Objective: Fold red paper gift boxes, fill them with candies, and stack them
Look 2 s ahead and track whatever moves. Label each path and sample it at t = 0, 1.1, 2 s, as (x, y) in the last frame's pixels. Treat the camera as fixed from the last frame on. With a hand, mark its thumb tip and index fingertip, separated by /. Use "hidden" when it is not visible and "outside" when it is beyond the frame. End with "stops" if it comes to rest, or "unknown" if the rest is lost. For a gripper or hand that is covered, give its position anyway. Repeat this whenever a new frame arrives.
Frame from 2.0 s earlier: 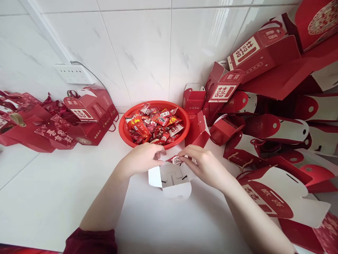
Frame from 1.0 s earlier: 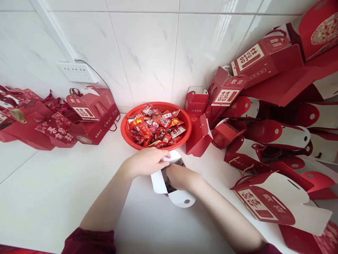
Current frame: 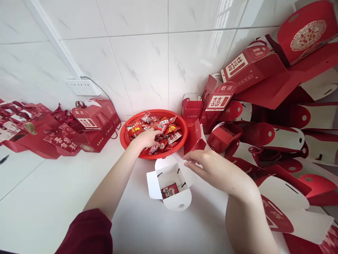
small red wrapped candy: hidden (153, 130) (171, 144)
left hand: (160, 145)/(162, 135) (158, 130)/(159, 132) (167, 143)/(160, 153)
right hand: (189, 161)/(185, 166) (176, 155)/(175, 157) (175, 140)/(175, 150)

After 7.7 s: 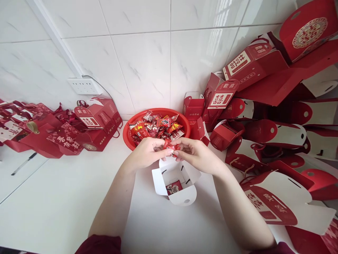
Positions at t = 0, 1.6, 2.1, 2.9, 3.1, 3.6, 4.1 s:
small red wrapped candy: (169, 145) hidden (165, 180) stops
small red wrapped candy: hidden hidden hidden hidden hidden (139, 126) (165, 141)
left hand: (174, 151)/(172, 155) (150, 176)/(147, 188) (151, 175)/(148, 187) (143, 143)/(140, 140) (143, 142)/(140, 141) (140, 123)/(142, 127) (164, 135)/(164, 138)

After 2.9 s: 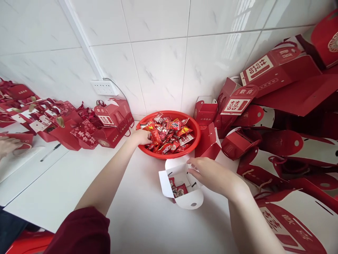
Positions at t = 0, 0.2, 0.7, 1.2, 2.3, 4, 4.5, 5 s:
small red wrapped candy: hidden hidden (151, 126) (175, 144) (184, 167) (185, 186) stops
left hand: (152, 142)/(150, 140) (153, 141)/(150, 140) (152, 123)/(154, 127) (175, 137)/(174, 140) (171, 146)/(171, 148) (169, 155)/(168, 157) (170, 155)/(167, 159) (161, 174)/(165, 172)
right hand: (191, 168)/(190, 170) (191, 168)/(189, 168) (188, 150)/(186, 153) (180, 145)/(181, 134) (187, 171)/(181, 166) unknown

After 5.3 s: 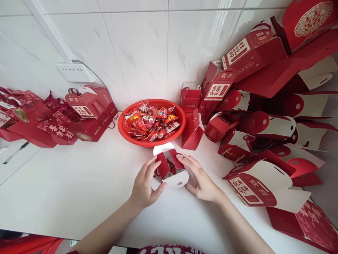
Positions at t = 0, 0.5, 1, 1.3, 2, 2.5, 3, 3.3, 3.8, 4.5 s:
red gift box with red cord handle: (170, 167) (170, 169) (169, 171) (170, 173) (167, 172) (150, 180) (93, 164) (70, 158) (75, 148) (77, 146)
left hand: (164, 183)/(161, 163) (163, 180)/(163, 169) (165, 182)/(164, 170) (167, 190)/(164, 173) (159, 180)/(166, 166) (154, 191)/(155, 173) (96, 166)/(87, 157) (72, 157)/(63, 150) (78, 148)/(70, 141) (82, 145)/(71, 140)
right hand: (186, 182)/(178, 160) (181, 174)/(178, 164) (178, 182)/(174, 175) (178, 183)/(177, 175) (174, 184)/(169, 168) (163, 216)/(155, 194) (174, 195)/(166, 183) (173, 194)/(165, 184) (172, 194)/(164, 186) (172, 193)/(163, 187)

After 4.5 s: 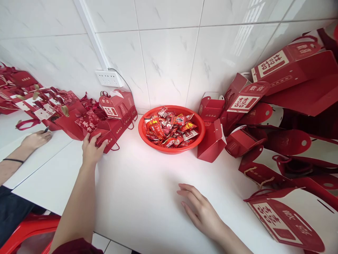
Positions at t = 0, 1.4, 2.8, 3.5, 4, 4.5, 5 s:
red gift box with gold rope handle: (260, 167) (260, 167) (193, 183) (194, 184) (189, 181) (188, 177) (187, 177)
left hand: (107, 140)/(99, 135) (121, 138)/(111, 128) (183, 175)/(187, 178) (187, 176)/(175, 181) (177, 173)/(169, 181) (182, 168)/(172, 175) (188, 187)/(182, 193)
right hand: (187, 203)/(179, 194) (211, 191)/(203, 181) (211, 198)/(201, 198) (205, 175)/(209, 180) (201, 174)/(208, 185) (201, 169)/(203, 181) (201, 169)/(203, 179)

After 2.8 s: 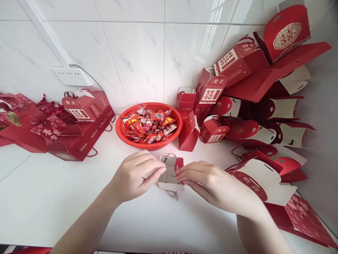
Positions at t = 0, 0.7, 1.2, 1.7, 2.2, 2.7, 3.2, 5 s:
red gift box with gold rope handle: (171, 174) (174, 175) (170, 173) (170, 171) (169, 170) (172, 172) (173, 174) (182, 173)
left hand: (160, 168)/(163, 170) (168, 169)/(157, 177) (159, 169)/(151, 177) (162, 163)/(154, 172) (170, 180)/(164, 187) (167, 186)/(163, 192) (171, 191)/(176, 164) (161, 147)/(172, 156)
right hand: (186, 183)/(178, 185) (182, 165)/(187, 169) (181, 165)/(188, 174) (181, 161)/(184, 171) (181, 160)/(184, 169) (173, 157)/(169, 152) (176, 157)/(175, 162) unknown

